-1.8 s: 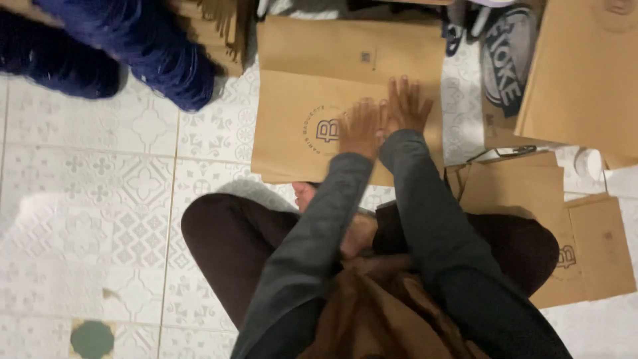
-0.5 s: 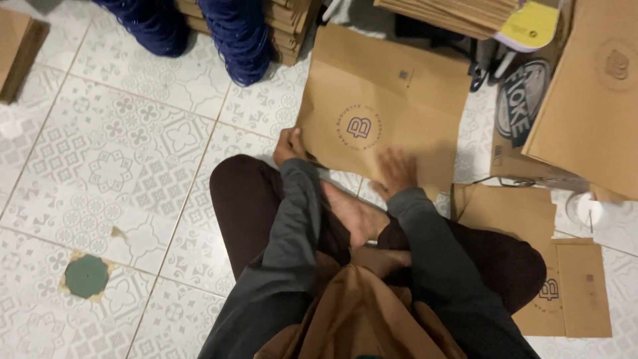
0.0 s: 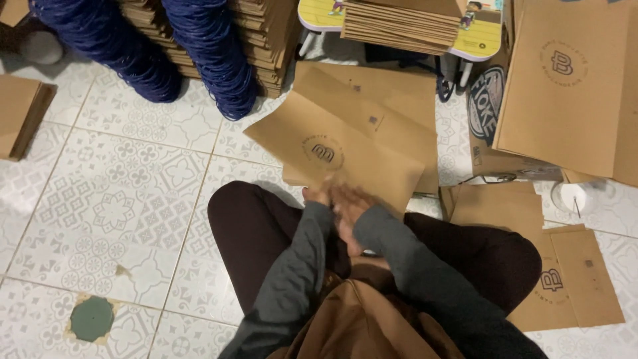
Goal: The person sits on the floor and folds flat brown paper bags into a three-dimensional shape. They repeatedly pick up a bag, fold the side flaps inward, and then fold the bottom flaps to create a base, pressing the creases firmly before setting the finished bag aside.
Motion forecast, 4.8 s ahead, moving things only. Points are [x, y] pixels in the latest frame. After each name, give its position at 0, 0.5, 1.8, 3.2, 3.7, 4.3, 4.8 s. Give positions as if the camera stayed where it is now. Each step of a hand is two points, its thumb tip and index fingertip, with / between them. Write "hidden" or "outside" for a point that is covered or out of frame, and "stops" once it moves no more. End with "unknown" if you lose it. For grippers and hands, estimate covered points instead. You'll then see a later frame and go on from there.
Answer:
brown paper bag with round logo: [344, 148] [336, 183] [365, 181] [381, 139] [403, 136] [416, 136] [414, 137]
left hand: [333, 174]/[315, 174] [309, 190]/[309, 186] [312, 204]/[335, 189] [331, 135]/[322, 129] [353, 135]/[349, 131] [369, 138]/[366, 135] [368, 137]/[364, 134]
right hand: [346, 213]/[338, 195] [396, 147]/[398, 145] [443, 193]/[428, 186] [428, 147]/[440, 135] [437, 150]/[446, 124] [377, 119]/[379, 98] [379, 106]/[378, 87]

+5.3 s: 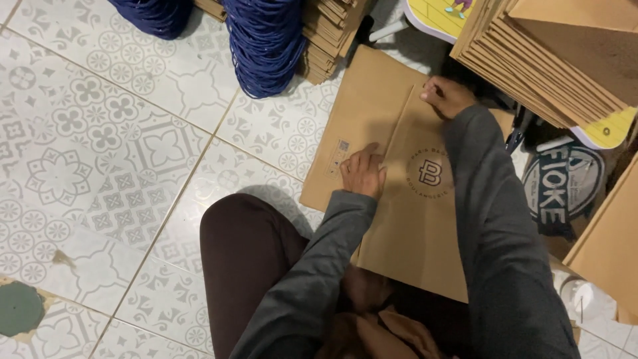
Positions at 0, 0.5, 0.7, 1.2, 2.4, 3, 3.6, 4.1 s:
brown paper bag with round logo: [429, 189] [421, 189] [431, 194] [431, 192] [439, 187] [428, 192] [405, 194] [408, 184]
left hand: [385, 168]/[381, 161] [386, 167]/[386, 152] [388, 170]/[392, 156] [383, 171]/[393, 156] [366, 227]/[361, 227] [371, 221]/[364, 206] [389, 214]/[394, 191] [397, 205]/[401, 180]
right hand: [419, 96]/[425, 91] [415, 99]/[422, 93] [405, 119]/[414, 104] [401, 139]/[413, 118] [404, 167]/[416, 145] [361, 211]/[374, 190] [402, 183]/[420, 167] [434, 140]/[453, 126]

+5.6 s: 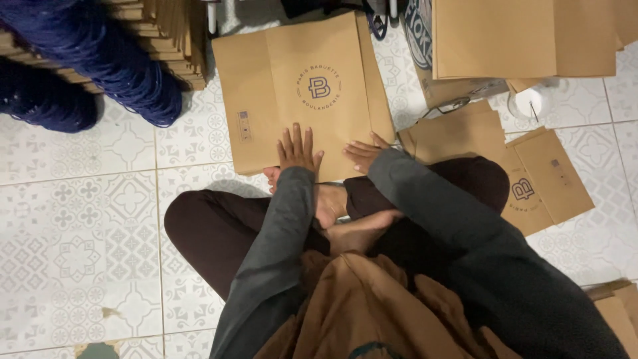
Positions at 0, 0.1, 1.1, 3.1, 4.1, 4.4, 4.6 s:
brown paper bag with round logo: [321, 98] [320, 96] [329, 100] [308, 23] [357, 91] [354, 89] [350, 84]
left hand: [324, 151]/[310, 129] [325, 153]/[309, 130] [330, 157]/[313, 133] [307, 76]/[293, 20] [329, 143]/[302, 127] [319, 111]/[306, 127] [321, 124]/[289, 121]
right hand: [353, 167]/[343, 151] [346, 158]/[341, 140] [335, 86]/[334, 70] [322, 182]/[320, 84] [377, 129]/[375, 76] [396, 134]/[356, 136] [394, 131]/[389, 122]

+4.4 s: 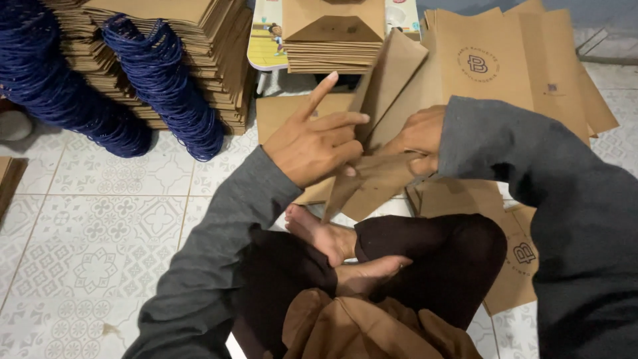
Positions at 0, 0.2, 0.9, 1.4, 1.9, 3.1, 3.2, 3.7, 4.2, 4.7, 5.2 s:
brown paper bag with round logo: [384, 130] [381, 127] [381, 129] [380, 123] [389, 126] [368, 123] [367, 121] [359, 121] [356, 115] [355, 117] [359, 121]
left hand: [357, 142]/[346, 153] [357, 152]/[332, 148] [356, 169]/[353, 146] [353, 176]/[360, 139] [355, 167]/[358, 152] [348, 178]/[360, 167] [341, 174]/[358, 165] [339, 168]/[351, 168] [360, 158]/[360, 147] [363, 159]/[361, 149] [331, 159]/[314, 142]
right hand: [414, 166]/[381, 168] [412, 166]/[407, 160] [401, 147]/[374, 111] [374, 195]/[363, 145] [378, 173]/[368, 151] [405, 145]/[387, 115] [406, 145]/[391, 118] [398, 140]/[392, 124] [388, 138]/[389, 128] [369, 148]/[369, 144] [413, 138]/[411, 142]

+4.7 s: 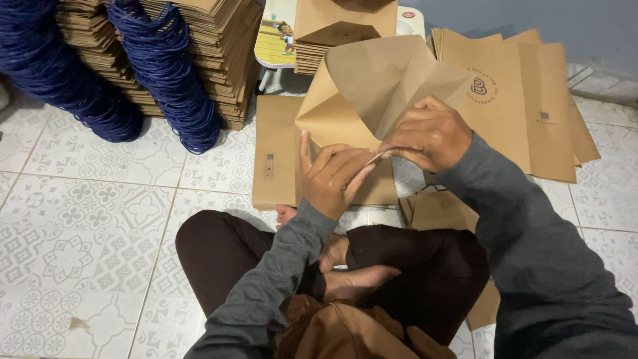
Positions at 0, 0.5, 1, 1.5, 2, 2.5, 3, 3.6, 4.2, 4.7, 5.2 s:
brown paper bag with round logo: [369, 122] [371, 126] [395, 180] [395, 184] [400, 188] [393, 168] [401, 135] [388, 138] [382, 134] [383, 137] [389, 137]
left hand: [373, 163]/[372, 153] [344, 160]/[327, 142] [349, 153]/[357, 136] [364, 149]/[369, 131] [369, 145]/[375, 135] [336, 121]/[340, 108] [392, 202]/[370, 166] [376, 160]/[346, 150] [361, 182]/[369, 141] [362, 171]/[365, 160] [367, 171]/[367, 166]
right hand: [380, 152]/[380, 149] [422, 148]/[419, 151] [396, 132]/[386, 92] [385, 128]/[381, 120] [383, 132]/[383, 129] [406, 97]/[406, 98] [432, 78]/[430, 62] [419, 175]/[392, 164] [398, 189]/[383, 146] [394, 178]/[387, 159] [377, 173]/[383, 166]

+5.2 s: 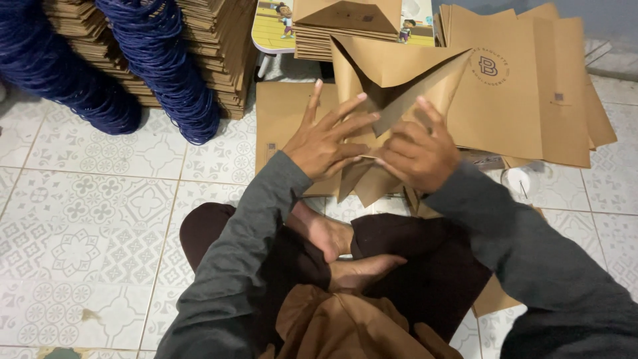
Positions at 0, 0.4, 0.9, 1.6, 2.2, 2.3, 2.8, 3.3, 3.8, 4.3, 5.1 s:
brown paper bag with round logo: [389, 118] [398, 114] [392, 105] [386, 107] [420, 163] [423, 168] [419, 180] [413, 173] [356, 147] [352, 159] [352, 161]
left hand: [366, 154]/[366, 149] [384, 158]/[375, 152] [401, 175]/[393, 151] [399, 169]/[400, 155] [363, 139]/[374, 131] [367, 142]/[379, 133] [385, 141]/[396, 128] [364, 133]/[372, 124] [315, 181]/[318, 159] [317, 182]/[317, 172] [320, 183]/[316, 177]
right hand: [377, 156]/[383, 148] [395, 164]/[398, 149] [417, 142]/[417, 131] [435, 145]/[436, 141] [437, 124]/[435, 85] [425, 126]/[421, 87] [416, 120]/[419, 118] [424, 124]/[425, 119] [390, 187]/[395, 155] [385, 185]/[382, 163] [379, 183]/[385, 166]

